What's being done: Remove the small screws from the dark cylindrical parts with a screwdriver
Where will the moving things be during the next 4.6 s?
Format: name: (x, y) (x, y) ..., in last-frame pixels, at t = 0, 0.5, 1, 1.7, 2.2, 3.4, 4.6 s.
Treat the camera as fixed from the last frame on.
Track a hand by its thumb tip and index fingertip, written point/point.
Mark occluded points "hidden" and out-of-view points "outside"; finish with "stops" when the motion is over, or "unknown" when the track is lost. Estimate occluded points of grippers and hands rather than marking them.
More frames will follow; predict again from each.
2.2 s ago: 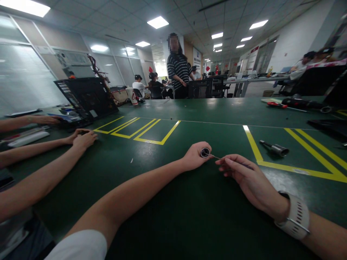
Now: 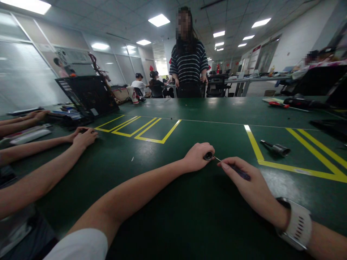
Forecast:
purple-handled screwdriver: (231, 167) (227, 162) (226, 160) (226, 162) (225, 160) (227, 161) (228, 163)
right hand: (223, 165)/(219, 167) (229, 157)/(224, 162) (227, 159)/(222, 160) (226, 160)/(222, 162) (229, 157)/(225, 160) (228, 159)/(223, 161) (227, 160)/(224, 163)

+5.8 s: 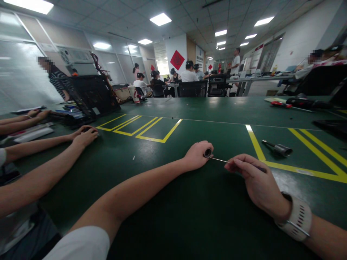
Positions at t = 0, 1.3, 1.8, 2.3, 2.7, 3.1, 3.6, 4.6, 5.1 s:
purple-handled screwdriver: (231, 163) (237, 166) (233, 166) (232, 166) (231, 166) (226, 159) (226, 158) (234, 163) (226, 162)
right hand: (234, 159)/(231, 163) (229, 160)/(227, 167) (225, 165)/(221, 164) (223, 164)/(219, 166) (222, 165)/(219, 166) (228, 158)/(222, 160) (232, 156)/(229, 159) (233, 160)/(228, 163) (227, 159)/(221, 162)

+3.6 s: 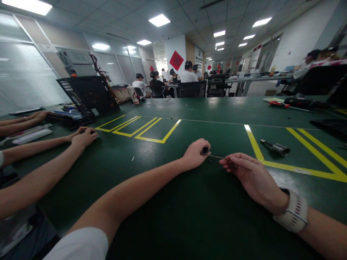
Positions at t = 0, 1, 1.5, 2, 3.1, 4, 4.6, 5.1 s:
purple-handled screwdriver: (224, 158) (232, 163) (224, 162) (224, 159) (225, 159) (232, 164) stops
right hand: (230, 156)/(228, 159) (231, 160)/(226, 163) (225, 159)/(219, 163) (229, 157)/(223, 160) (231, 156)/(226, 160) (231, 160)/(226, 166) stops

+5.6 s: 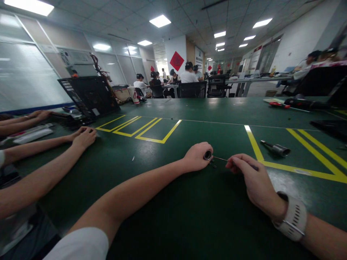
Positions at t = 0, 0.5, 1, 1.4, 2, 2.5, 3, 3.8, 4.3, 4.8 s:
purple-handled screwdriver: (232, 162) (228, 162) (214, 156) (211, 154) (223, 163) (235, 160) (277, 151) outside (314, 144) (271, 156)
dark cylindrical metal part: (207, 155) (201, 146) (199, 143) (199, 144) (195, 156) (229, 179) (253, 158) (254, 156) (253, 155) (251, 156)
left hand: (212, 157)/(211, 156) (211, 147)/(204, 146) (210, 142)/(201, 143) (212, 143)/(201, 144) (211, 159)/(200, 158) (247, 199)/(231, 177) (262, 169)/(249, 155) (261, 150)/(251, 147) (260, 151)/(251, 149) (246, 144)/(244, 144)
right hand: (231, 158)/(227, 162) (222, 167)/(218, 163) (208, 164)/(207, 161) (209, 160)/(208, 163) (220, 177)/(220, 180) (238, 174)/(235, 177) (256, 157)/(252, 158) outside/(340, 140) unknown

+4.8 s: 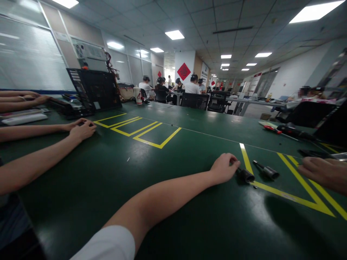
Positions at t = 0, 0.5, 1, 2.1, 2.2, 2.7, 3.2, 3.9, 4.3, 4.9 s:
purple-handled screwdriver: (264, 177) (210, 185) (228, 206) (221, 201) (221, 200) (222, 199) (223, 199) (222, 198) (223, 198) (227, 201)
dark cylindrical metal part: hidden (234, 169) (196, 165) (197, 183) (197, 184) (197, 183) (198, 183) (198, 185) stops
left hand: (241, 163)/(239, 162) (235, 164)/(238, 179) (205, 179)/(201, 166) (208, 189)/(200, 186) (207, 188)/(200, 185) (207, 187)/(200, 185) (205, 186)/(199, 184) (203, 187)/(200, 186) (204, 188)/(200, 186) (201, 189)/(200, 187)
right hand: (314, 167)/(294, 170) (225, 206)/(217, 200) (232, 229)/(214, 210) (223, 203)/(215, 201) (223, 204)/(215, 201) (224, 197)/(216, 200) (227, 195)/(221, 200) (225, 193)/(220, 199) (225, 193)/(220, 198) (228, 195)/(226, 201)

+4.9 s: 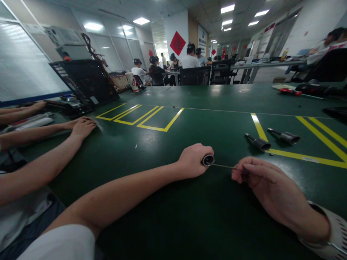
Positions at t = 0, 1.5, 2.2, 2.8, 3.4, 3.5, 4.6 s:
purple-handled screwdriver: (241, 170) (236, 184) (235, 184) (239, 169) (239, 184) (238, 174) (236, 166)
right hand: (243, 164)/(240, 171) (232, 189)/(225, 190) (231, 188)/(223, 187) (241, 165)/(233, 170) (233, 187)/(229, 192) (236, 176)/(231, 182) (241, 162)/(231, 169)

